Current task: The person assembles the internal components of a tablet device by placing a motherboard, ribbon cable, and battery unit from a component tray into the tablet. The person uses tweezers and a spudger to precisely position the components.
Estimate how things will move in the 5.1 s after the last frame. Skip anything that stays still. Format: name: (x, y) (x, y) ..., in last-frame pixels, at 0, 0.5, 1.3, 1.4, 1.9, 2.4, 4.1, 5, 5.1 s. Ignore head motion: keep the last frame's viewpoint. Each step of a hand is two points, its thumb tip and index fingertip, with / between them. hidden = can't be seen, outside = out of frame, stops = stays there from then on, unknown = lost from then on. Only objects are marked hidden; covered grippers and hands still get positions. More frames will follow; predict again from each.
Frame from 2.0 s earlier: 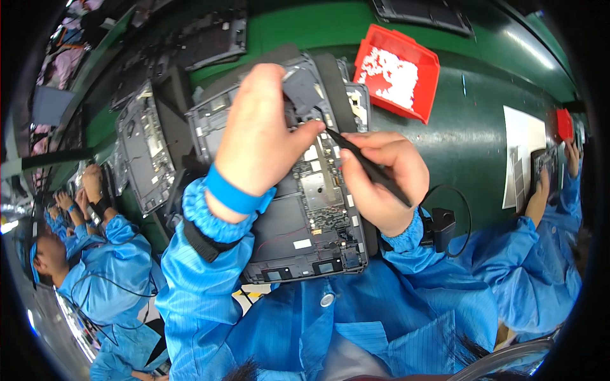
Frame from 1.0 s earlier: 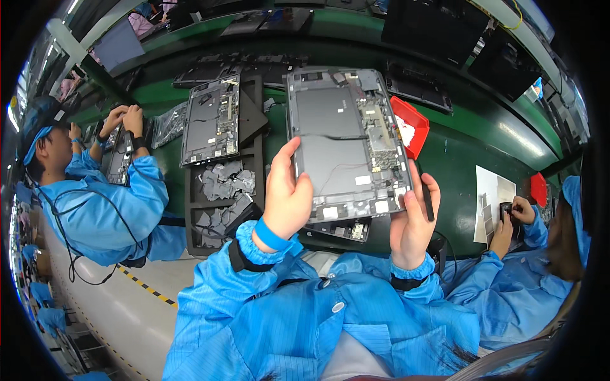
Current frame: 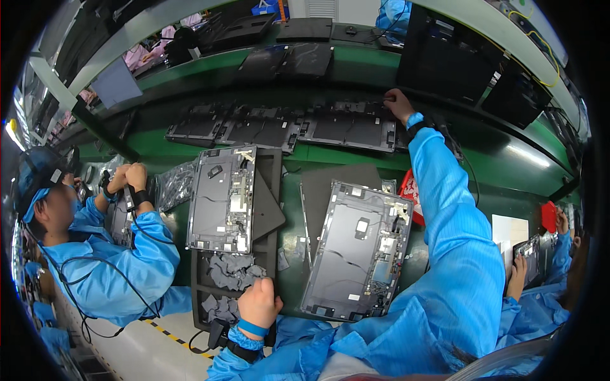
open gray tablet chassis: (348, 127) (394, 161) stops
open gray tablet chassis: (260, 126) (260, 126) (258, 122) (253, 120) (322, 87) (347, 231) (346, 238) (346, 243) (346, 243)
left hand: (277, 299)/(268, 285) (279, 303)/(273, 291) (283, 303)/(278, 291) (281, 304)/(277, 292) (279, 298)/(272, 285) (339, 289)/(350, 285) (375, 276)/(378, 270) (366, 284)/(372, 281) (366, 285)/(373, 281)
right hand: (384, 102)/(385, 95) (298, 104)/(297, 100) (275, 115)/(279, 94) (270, 109)/(277, 95) (356, 84)/(373, 74) (393, 279)/(402, 274) (434, 190)/(436, 187) (396, 283)/(408, 277) (396, 284)/(408, 278)

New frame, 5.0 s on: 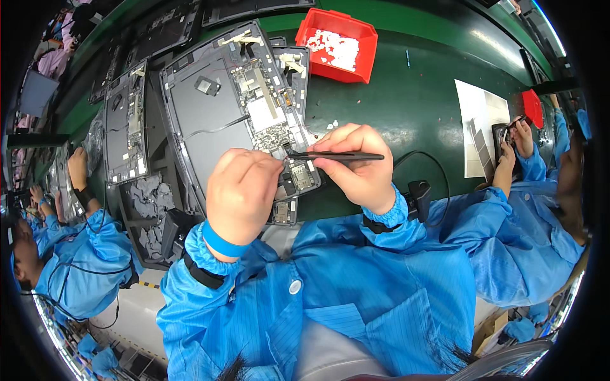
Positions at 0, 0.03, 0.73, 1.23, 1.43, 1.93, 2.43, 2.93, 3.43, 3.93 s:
black tweezers: (338, 156) (338, 158) (344, 170) (344, 179) (334, 182) (338, 183) (344, 173) (327, 98) (300, 84) (304, 82)
small gray module with ribbon cable: hidden hidden hidden hidden hidden hidden (156, 183) (117, 208) (143, 198) (103, 211)
left hand: (271, 170)/(274, 164) (272, 171)/(276, 164) (272, 182)/(289, 155) (277, 188)/(287, 158) (274, 192)/(288, 162) (156, 195)/(158, 180) (155, 194)/(148, 190) (121, 211)/(114, 204) (140, 203)/(134, 198) (104, 208)/(97, 202)
right hand: (315, 162)/(329, 151) (314, 163)/(329, 152) (323, 170)/(340, 163) (318, 179)/(340, 169) (312, 182)/(334, 174) (314, 179)/(329, 170) (320, 173)/(331, 159) (298, 100)/(306, 82) (279, 84)/(285, 72) (283, 81)/(289, 68)

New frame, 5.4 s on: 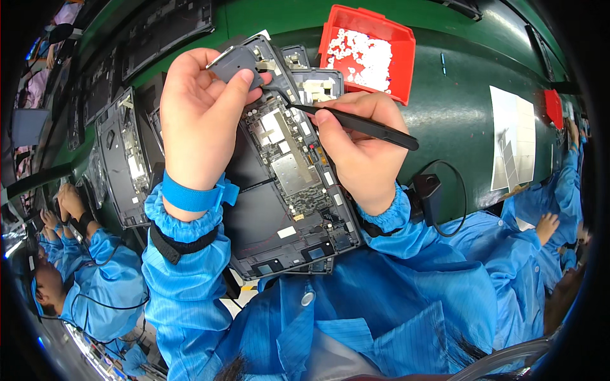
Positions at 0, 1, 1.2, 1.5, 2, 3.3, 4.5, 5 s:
black tweezers: (357, 124) (344, 146) (345, 143) (366, 120) (361, 111) (357, 112) (343, 145) (338, 148)
small gray module with ribbon cable: (235, 68) (238, 69) (239, 70) (230, 68) (220, 67) (220, 68) (233, 73) (237, 76)
left hand: (246, 71)/(232, 55) (250, 79)/(224, 63) (252, 81)/(225, 63) (237, 73)/(214, 57) (230, 70)/(210, 56) (231, 70)/(211, 57) (246, 83)/(217, 67) (269, 100)/(224, 63)
right hand: (317, 117)/(334, 109) (309, 130)/(328, 126) (309, 129)/(328, 126) (332, 118)/(350, 103) (331, 113)/(344, 96) (322, 110)/(335, 100) (315, 131)/(329, 126) (311, 131)/(322, 129)

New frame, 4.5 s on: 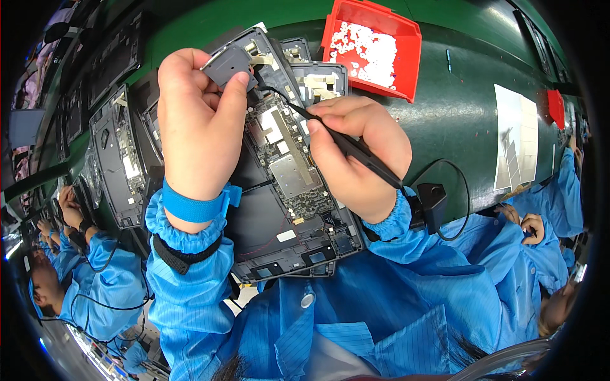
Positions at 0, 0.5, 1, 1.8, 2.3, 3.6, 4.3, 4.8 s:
open gray tablet chassis: (265, 167) (265, 167) (254, 179) (263, 25) outside outside stops
open gray tablet chassis: hidden hidden hidden (92, 84) (92, 84) (62, 56) (244, 183) (242, 188)
black tweezers: (348, 145) (343, 148) (365, 134) (445, 28) hidden hidden hidden hidden
left hand: (243, 76)/(212, 60) (268, 94)/(219, 55) (246, 100)/(206, 46) (202, 259)/(155, 237) (194, 265)/(169, 268) (185, 278)/(164, 271) (220, 228)/(189, 208) (291, 201)/(303, 191)
right hand: (317, 129)/(333, 124) (313, 129)/(326, 127) (338, 124)/(352, 108) (395, 18)/outside outside (89, 4)/outside (334, 313)/(324, 296) (376, 230)/(375, 227)

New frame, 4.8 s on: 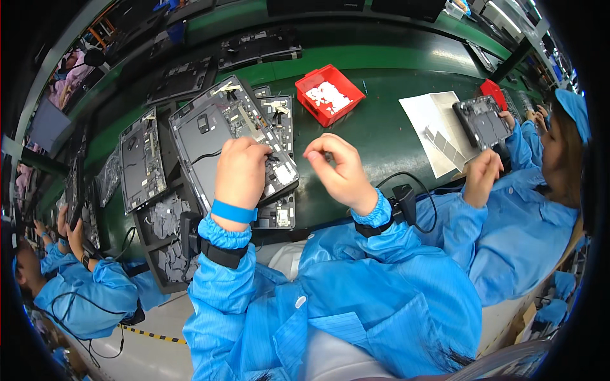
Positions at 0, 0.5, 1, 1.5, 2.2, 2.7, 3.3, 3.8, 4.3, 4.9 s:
open gray tablet chassis: (232, 148) (231, 135) (233, 145) stops
black tweezers: hidden hidden hidden (360, 91) (310, 154) (310, 161) (313, 165) (312, 179) (315, 170) (329, 152)
left hand: (259, 158)/(266, 149) (256, 169)/(259, 164) (254, 169)/(253, 164) (258, 175)/(259, 166) (261, 177)/(260, 170) (266, 187)/(269, 172) (263, 194)/(271, 168) (264, 193)/(271, 167) (265, 199)/(269, 172) (193, 211)/(198, 185)
right hand: (310, 158)/(308, 154) (270, 170)/(275, 163) (285, 141)/(283, 134) (339, 96)/(345, 85) (290, 169)/(291, 155) (289, 168)/(290, 155) (290, 173)/(295, 159) (287, 177)/(293, 166) (291, 176)/(299, 162) (306, 162)/(314, 147)

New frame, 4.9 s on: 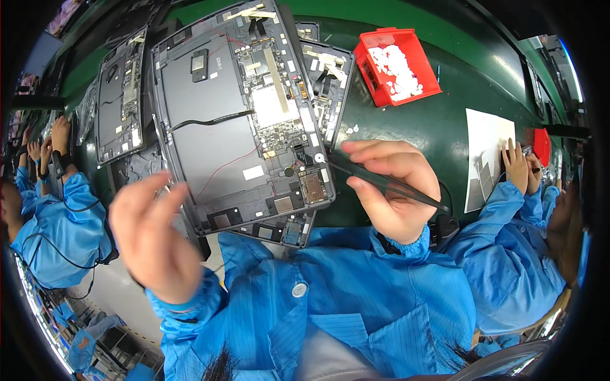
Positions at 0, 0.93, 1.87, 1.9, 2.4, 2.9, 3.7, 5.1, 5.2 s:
black tweezers: (389, 183) (352, 170) (326, 152) (334, 144) (442, 53) (348, 63) (340, 68) (317, 82) (312, 81)
small gray module with ribbon cable: hidden (156, 164) (85, 217) (83, 208) (221, 42) (221, 23) (232, 23) (240, 26) (239, 28)
left hand: (165, 219)/(173, 184) (160, 168)/(152, 156) (78, 220)/(73, 219) (80, 215)/(72, 211) (227, 20)/(213, 14) (231, 28)/(233, 12) (244, 29)/(242, 14) (257, 45)/(234, 17) (260, 51)/(233, 18)
right hand: (349, 179)/(371, 166) (351, 162)/(334, 141) (357, 124)/(351, 117) (371, 107)/(367, 97) (415, 43)/(409, 42) (318, 60)/(341, 62) (304, 57)/(324, 61) (283, 68)/(303, 67) (282, 67)/(300, 66)

